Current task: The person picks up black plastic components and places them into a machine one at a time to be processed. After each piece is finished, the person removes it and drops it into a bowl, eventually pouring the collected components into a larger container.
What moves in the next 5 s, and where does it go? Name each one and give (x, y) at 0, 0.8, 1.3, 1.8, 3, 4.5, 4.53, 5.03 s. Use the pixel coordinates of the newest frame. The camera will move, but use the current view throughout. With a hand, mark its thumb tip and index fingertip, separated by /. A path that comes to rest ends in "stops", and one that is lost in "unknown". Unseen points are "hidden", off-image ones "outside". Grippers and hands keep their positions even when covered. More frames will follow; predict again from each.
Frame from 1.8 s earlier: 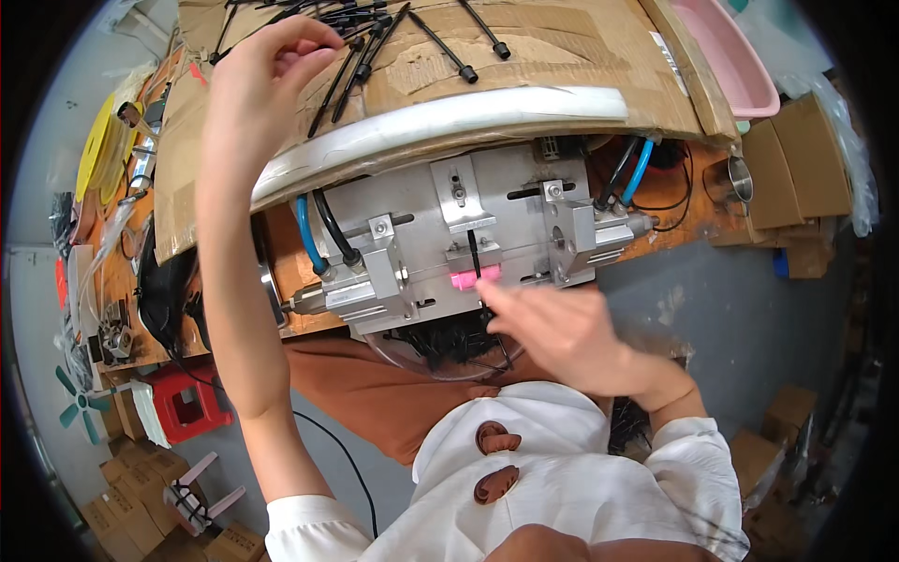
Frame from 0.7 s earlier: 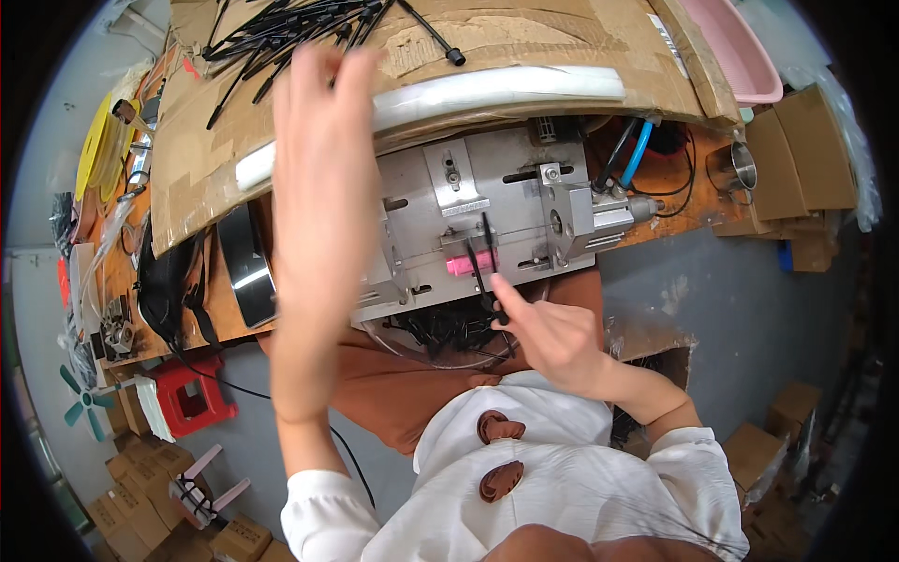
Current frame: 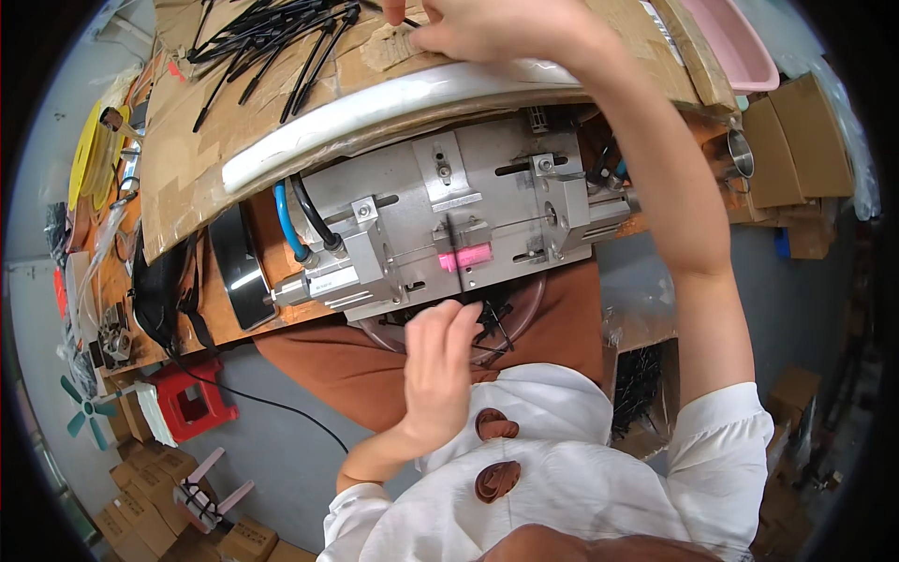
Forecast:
black plastic rod: (412, 22) (469, 243) (470, 272) hidden hidden hidden hidden hidden
black plastic rod: (303, 74) (303, 74) (303, 74) (329, 76) (466, 233) hidden hidden hidden
black plastic rod: (322, 65) (322, 65) (322, 65) (345, 69) (336, 65) (460, 233) (464, 232) hidden
black plastic rod: hidden hidden hidden outside (693, 48) hidden hidden hidden
black plastic rod: hidden hidden hidden hidden (470, 35) outside (616, 0) (471, 243)
black plastic rod: hidden hidden hidden (334, 46) (334, 46) (334, 46) (334, 46) (377, 32)
left hand: (461, 333)/(474, 294) (450, 342)/(441, 280) (361, 187)/(346, 112) (307, 83)/(324, 62) (482, 301)/(474, 249) (464, 317)/(469, 253) (463, 318)/(469, 253) (391, 32)/(357, 15)
right hand: (424, 12)/(413, 8) (485, 316)/(475, 265) (493, 200)/(451, 124) (420, 2)/outside (708, 65)/(680, 37) (603, 1)/outside (617, 14)/outside (494, 311)/(479, 265)

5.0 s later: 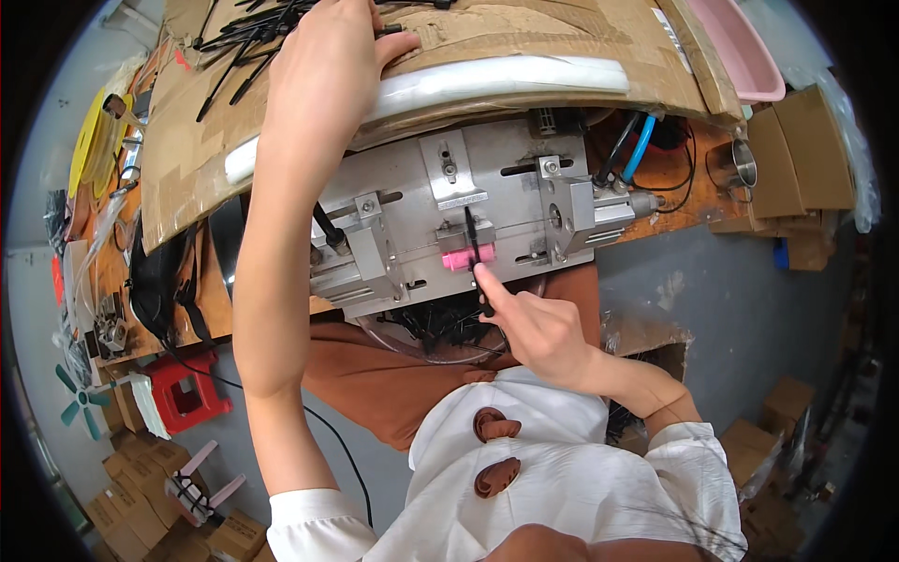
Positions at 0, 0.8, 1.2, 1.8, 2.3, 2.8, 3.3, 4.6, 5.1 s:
black plastic rod: (386, 30) (463, 235) (464, 253) hidden hidden hidden hidden hidden hidden
black plastic rod: hidden hidden (547, 295) (466, 255) hidden hidden hidden hidden hidden
black plastic rod: hidden hidden hidden (341, 183) (468, 231) hidden hidden hidden hidden
black plastic rod: hidden hidden hidden hidden hidden (471, 247) (467, 269) hidden hidden
black plastic rod: hidden hidden hidden (296, 93) (296, 93) (320, 72) (397, 232) (469, 250) (469, 250)
left hand: (400, 30)/(367, 12) (466, 323)/(473, 259) (387, 171)/(372, 104) (382, 267)/(369, 220) (473, 312)/(475, 254) (355, 67)/(326, 56) (421, 318)/(428, 271) (494, 328)/(501, 318) (486, 369)/(500, 353)
right hand: (494, 314)/(481, 267) outside (540, 293)/(547, 260) (504, 202)/(478, 151) outside (491, 315)/(483, 269) (493, 189)/(476, 139) (586, 284)/(584, 276) (561, 302)/(551, 301)

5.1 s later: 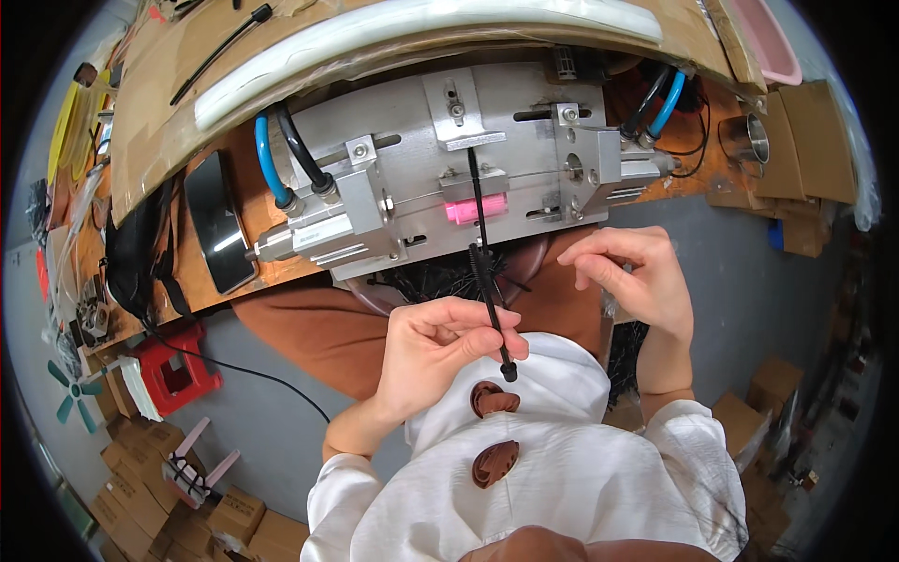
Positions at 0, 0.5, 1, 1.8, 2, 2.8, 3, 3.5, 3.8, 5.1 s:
black plastic rod: (219, 52) (219, 52) (219, 52) (219, 52) (219, 52) (307, 30) (312, 43) (429, 182) (467, 180) hidden
black plastic rod: (492, 309) (487, 331) (493, 337) hidden hidden hidden hidden hidden hidden hidden
black plastic rod: hidden hidden hidden hidden hidden outside outside outside outside (478, 210)
left hand: (496, 335)/(510, 317) (487, 364)/(505, 344) (492, 370)/(490, 358) (355, 243)/(347, 228) (350, 245)/(341, 231) (290, 29)/(267, 28) (345, 43)/(309, 33) (438, 284)/(436, 222) (468, 275)/(477, 206) outside
right hand: (576, 261)/(565, 260) (566, 267)/(555, 267) (568, 266)/(559, 266) (465, 293)/(458, 245) (447, 273)/(439, 236) outside outside outside (718, 14)/outside (541, 209)/(509, 147)

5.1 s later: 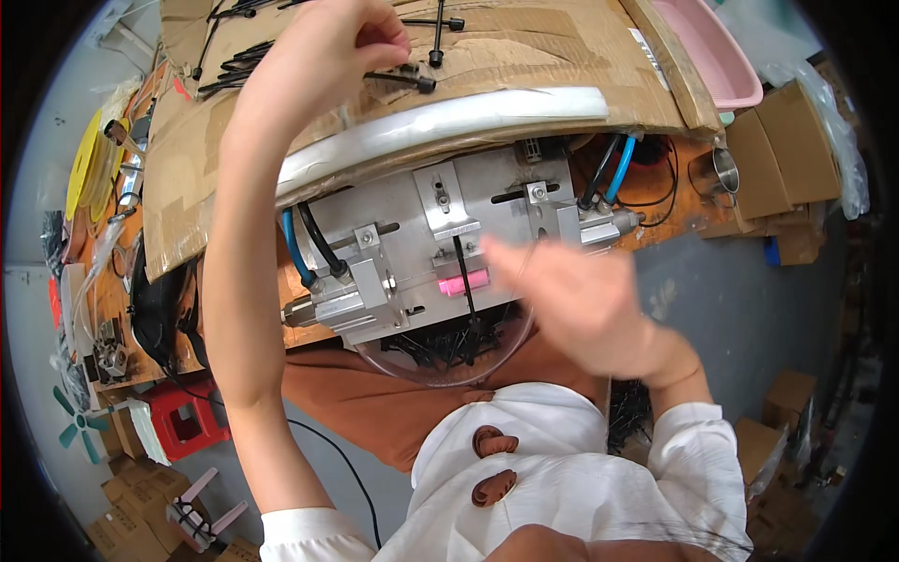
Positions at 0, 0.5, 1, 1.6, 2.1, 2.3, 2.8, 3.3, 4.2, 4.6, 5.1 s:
black plastic rod: (438, 31) (445, 10) (636, 32) (605, 154) (459, 266) (470, 272) hidden hidden hidden hidden hidden
black plastic rod: (398, 65) (408, 66) (434, 159) (459, 256) hidden hidden hidden hidden hidden hidden hidden
black plastic rod: (393, 77) (393, 77) (393, 77) (393, 77) (393, 77) (393, 77) (442, 195) (469, 267) hidden hidden hidden
black plastic rod: (419, 22) (419, 22) (419, 22) (419, 22) (419, 22) (419, 22) (419, 22) (419, 22) (511, 232) (534, 305) (464, 268)
black plastic rod: hidden hidden (311, 73) (311, 73) (322, 74) (343, 102) (469, 251) hidden hidden hidden hidden
black plastic rod: hidden hidden hidden hidden hidden hidden hidden (264, 79) (461, 258) (469, 273) hidden
left hand: (390, 65)/(383, 52) (409, 61)/(399, 47) (403, 309)/(410, 269) (469, 332)/(470, 275) (337, 83)/(323, 66) (358, 175)/(354, 149) (466, 336)/(471, 274) (265, 74)/(244, 58) (466, 341)/(471, 281) (380, 290)/(398, 229) (247, 167)/(262, 153)
right hand: (516, 278)/(483, 232) (464, 19)/(452, 7) (632, 36)/(618, 14) (577, 247)/(590, 209) (475, 331)/(463, 283) (491, 295)/(470, 240) (513, 59)/(489, 40) (484, 337)/(471, 289) outside (530, 309)/(526, 270) (482, 332)/(469, 281)

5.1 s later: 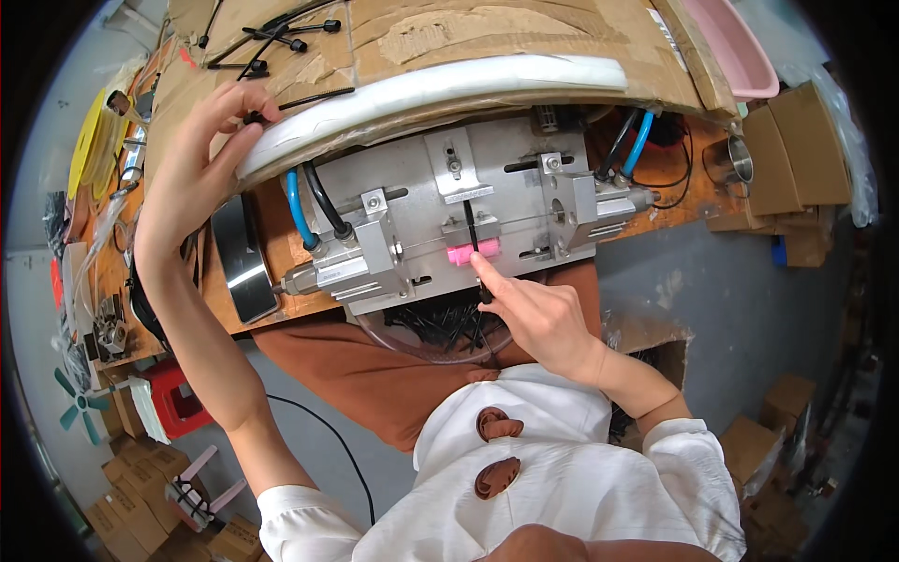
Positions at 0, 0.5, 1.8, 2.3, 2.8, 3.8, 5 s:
black plastic rod: (302, 101) (462, 238) hidden hidden hidden hidden hidden
black plastic rod: hidden hidden (246, 75) (257, 52) (361, 29) (469, 227) hidden
black plastic rod: hidden hidden hidden hidden outside (610, 9) hidden
black plastic rod: hidden hidden hidden hidden hidden (338, 43) (471, 225)
left hand: (250, 132)/(266, 117) (460, 317)/(461, 256) outside (255, 64)/(254, 47) (342, 46)/(358, 30) (484, 301)/(477, 250) (489, 309)/(480, 249)
right hand: (489, 307)/(478, 253) (537, 307)/(535, 267) (557, 264)/(549, 240) (313, 17)/(305, 11) (485, 1)/outside (646, 54)/(624, 28) outside

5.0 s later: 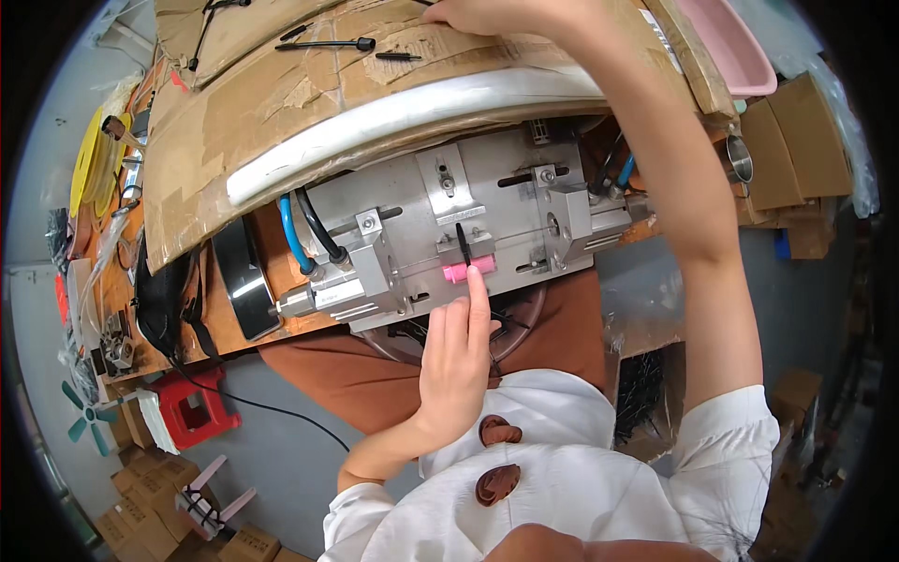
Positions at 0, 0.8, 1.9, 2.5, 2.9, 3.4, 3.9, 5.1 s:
black plastic rod: (426, 3) (461, 253) hidden hidden hidden hidden hidden hidden
black plastic rod: (326, 45) (333, 61) (472, 286) hidden hidden hidden hidden hidden
short black plastic piece: (398, 56) (398, 56) (395, 60) (401, 28) (727, 87) hidden hidden hidden
black plastic rod: hidden hidden hidden hidden hidden hidden (303, 16) (351, 71)
left hand: (486, 324)/(474, 268) (349, 77)/(332, 62) (432, 328)/(424, 268) (272, 212)/(255, 166) (274, 211)/(267, 161) (230, 117)/(234, 93) (276, 38)/(269, 37) (190, 196)/(173, 179)
right hand: outside (490, 323)/(472, 276) (412, 76)/(418, 56) (439, 27)/(424, 17) (727, 95)/(732, 91) (666, 173)/(674, 169) (608, 241)/(614, 225) (290, 4)/(288, 18)

